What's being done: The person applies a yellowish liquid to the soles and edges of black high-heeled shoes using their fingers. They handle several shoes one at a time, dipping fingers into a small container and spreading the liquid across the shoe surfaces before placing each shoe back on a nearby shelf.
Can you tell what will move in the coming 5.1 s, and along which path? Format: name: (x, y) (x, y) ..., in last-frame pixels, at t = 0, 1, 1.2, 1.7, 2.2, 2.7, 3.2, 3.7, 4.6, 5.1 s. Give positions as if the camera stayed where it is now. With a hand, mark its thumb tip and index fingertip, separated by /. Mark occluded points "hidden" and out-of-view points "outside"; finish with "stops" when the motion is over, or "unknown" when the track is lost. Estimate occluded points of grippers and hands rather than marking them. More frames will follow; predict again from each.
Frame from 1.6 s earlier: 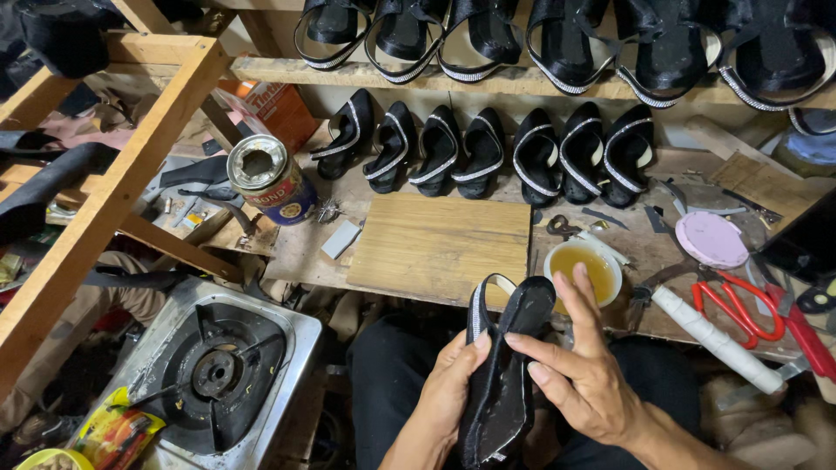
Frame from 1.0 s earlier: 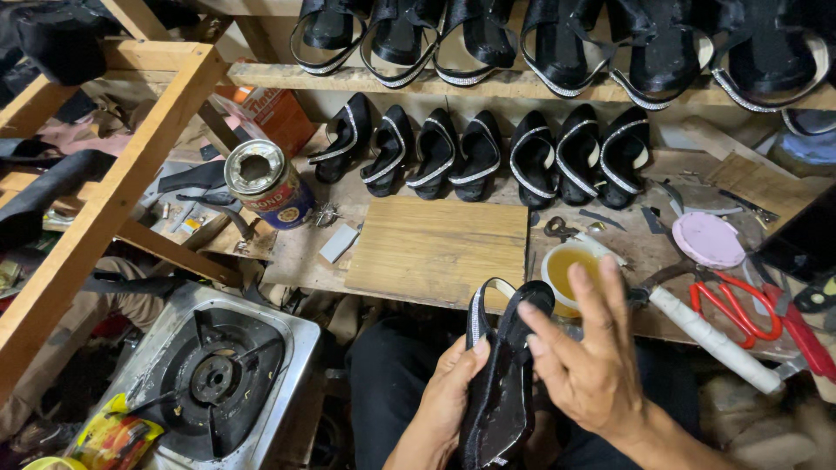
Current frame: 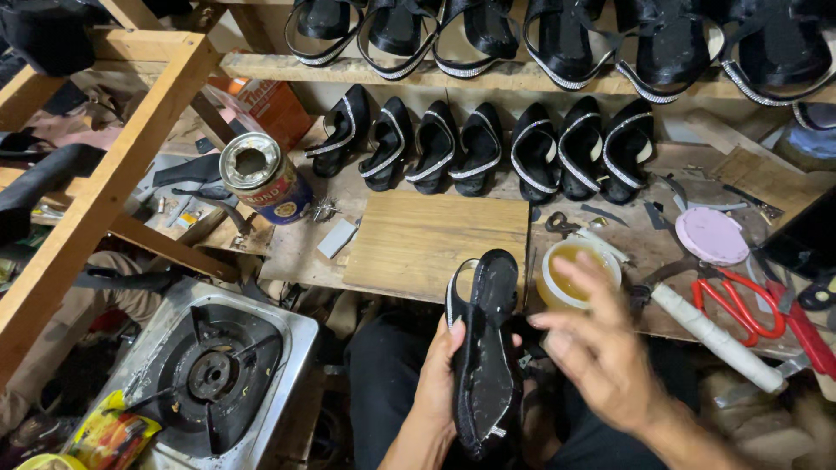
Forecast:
black slingback high-heeled shoe: (486, 355) (479, 349) (479, 348) (496, 341) (500, 343) (476, 340) (483, 337) (493, 337) (495, 342) (497, 335)
left hand: (459, 322)/(479, 299) (438, 312)/(493, 310) (444, 309)/(487, 302) (470, 304)/(491, 285) (476, 302)/(500, 284) (443, 298)/(488, 302) (451, 288)/(496, 294) (468, 294)/(501, 287) (466, 289)/(510, 300) (473, 296)/(499, 287)
right hand: (560, 342)/(543, 326) (556, 303)/(573, 265) (573, 299)/(584, 282) (511, 400)/(488, 349) (506, 396)/(483, 362) (556, 310)/(573, 267) (564, 342)/(551, 325) (504, 412)/(478, 367) (495, 434)/(476, 413) (499, 430)/(479, 405)

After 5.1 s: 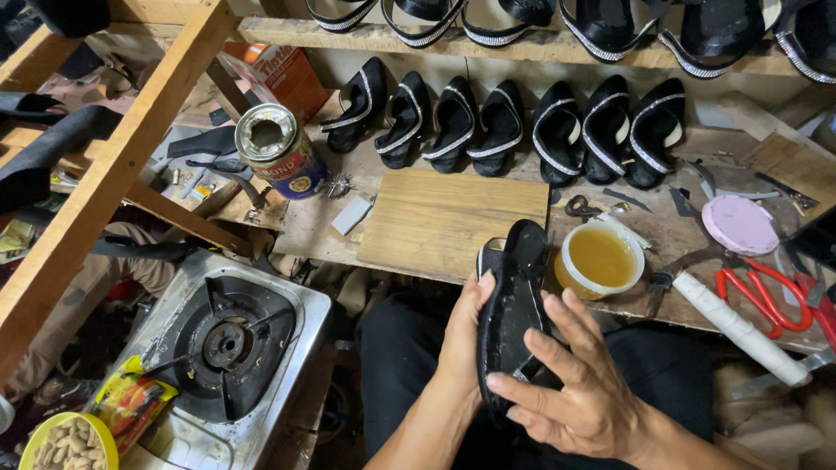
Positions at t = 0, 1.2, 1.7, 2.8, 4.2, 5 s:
black slingback high-heeled shoe: (512, 317) (504, 291) (532, 312) (507, 292) (530, 350) (503, 289)
left hand: (489, 278)/(516, 269) (481, 252)/(514, 249) (512, 271)/(541, 271) (473, 270)/(504, 256) (465, 348)/(490, 366) (469, 304)/(485, 315)
right hand: (512, 411)/(493, 386) (600, 274)/(602, 268) (565, 286)/(563, 233) (574, 310)/(559, 271) (580, 289)/(560, 251) (587, 307)/(591, 309)

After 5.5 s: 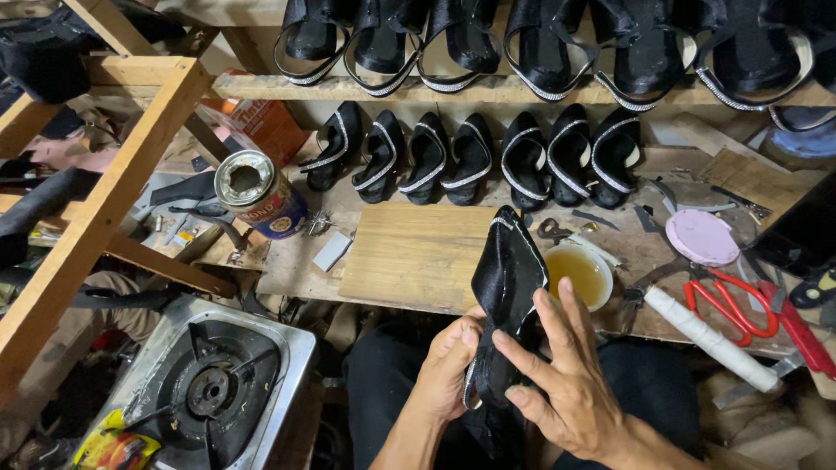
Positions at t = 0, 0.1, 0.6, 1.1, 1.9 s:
black slingback high-heeled shoe: (504, 303) (504, 304) (506, 311) (507, 311) (499, 322)
left hand: (469, 325)/(501, 319) (470, 325)/(500, 318) (471, 323)/(501, 310) (463, 323)/(491, 320) (451, 340)/(459, 362)
right hand: (511, 389)/(497, 336) (512, 389)/(497, 340) (515, 401)/(486, 362) (521, 417)/(493, 392) (559, 340)/(533, 307)

